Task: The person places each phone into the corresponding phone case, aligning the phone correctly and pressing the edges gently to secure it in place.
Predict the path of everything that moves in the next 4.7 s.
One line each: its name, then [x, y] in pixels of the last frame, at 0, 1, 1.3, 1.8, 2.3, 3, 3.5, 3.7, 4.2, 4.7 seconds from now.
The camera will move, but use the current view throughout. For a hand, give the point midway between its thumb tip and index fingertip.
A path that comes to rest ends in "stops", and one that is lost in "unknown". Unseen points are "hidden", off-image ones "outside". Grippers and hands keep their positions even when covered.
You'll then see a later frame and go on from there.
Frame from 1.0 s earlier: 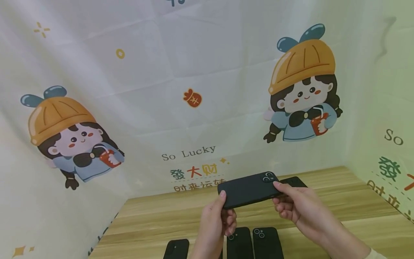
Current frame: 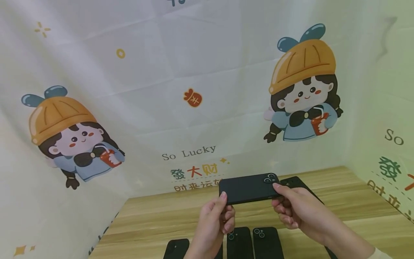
dual-camera phone in black case: [250, 189] [250, 189] [250, 190] [250, 189] [250, 190] [252, 227] [255, 218] [257, 217] [259, 218] [289, 231]
left hand: [222, 195] [220, 194] [221, 194] [221, 195] [221, 196] [240, 206] [241, 200] [242, 198] [243, 201] [247, 220]
right hand: [263, 190] [263, 191] [263, 191] [264, 190] [265, 189] [271, 199] [258, 201] [256, 205] [259, 208] [284, 218]

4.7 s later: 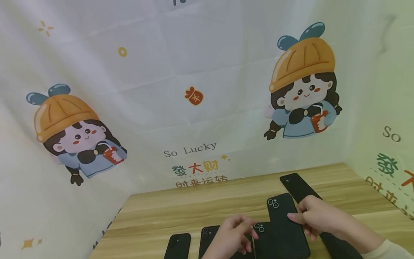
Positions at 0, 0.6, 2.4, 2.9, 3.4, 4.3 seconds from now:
dual-camera phone in black case: [288, 225] [298, 240] stops
dark phone with round camera module: [338, 243] [338, 243] hidden [333, 235] [308, 225] [273, 224]
left hand: [247, 215] [240, 215] [242, 216] [242, 218] [255, 218] [254, 201]
right hand: [283, 213] [292, 228] unknown

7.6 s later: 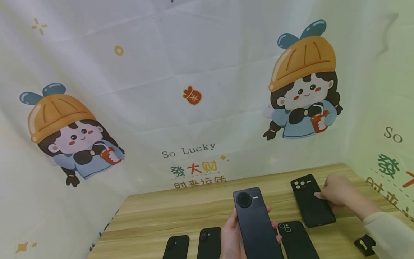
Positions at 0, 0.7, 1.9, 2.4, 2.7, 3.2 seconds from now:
dark phone with round camera module: [257, 224] [255, 219] [265, 217] [263, 218] [262, 219] [266, 220]
black phone case with round camera cutouts: [312, 201] [295, 197] [268, 213] [264, 216] [262, 218] [266, 219]
left hand: [240, 194] [238, 190] [239, 192] [249, 194] [249, 195] [253, 197]
right hand: [306, 192] [290, 187] [266, 201] [265, 207] [262, 206] [265, 212]

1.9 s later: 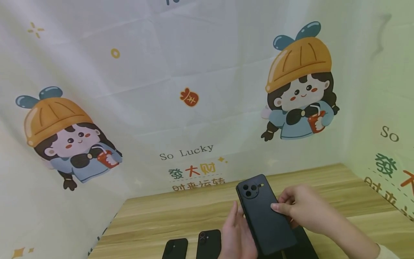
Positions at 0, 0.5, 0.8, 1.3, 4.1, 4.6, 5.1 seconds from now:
dark phone with round camera module: [264, 218] [261, 219] [261, 220] [264, 222] [297, 216] [253, 180] [253, 183]
black phone case with round camera cutouts: [267, 214] [262, 217] [261, 219] [264, 220] [297, 216] [253, 180] [253, 183]
left hand: [237, 193] [247, 195] [248, 197] [251, 198] [241, 216] [220, 196] [219, 196]
right hand: [265, 202] [263, 208] [261, 207] [264, 213] unknown

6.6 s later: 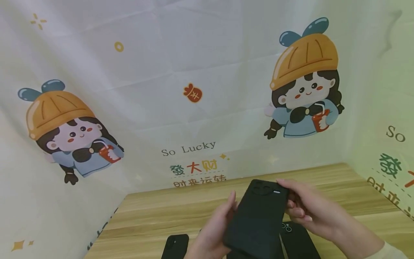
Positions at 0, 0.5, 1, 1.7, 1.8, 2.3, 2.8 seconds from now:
dark phone with round camera module: [257, 219] [254, 182] [249, 181] [250, 181] [249, 180] [252, 175] [268, 179]
black phone case with round camera cutouts: [257, 219] [254, 182] [249, 181] [250, 181] [249, 180] [252, 175] [268, 179]
left hand: [233, 195] [224, 188] [218, 189] [217, 190] [217, 189] [224, 189] [260, 203]
right hand: [269, 185] [272, 174] [267, 181] [267, 181] [267, 181] [271, 175] [265, 177]

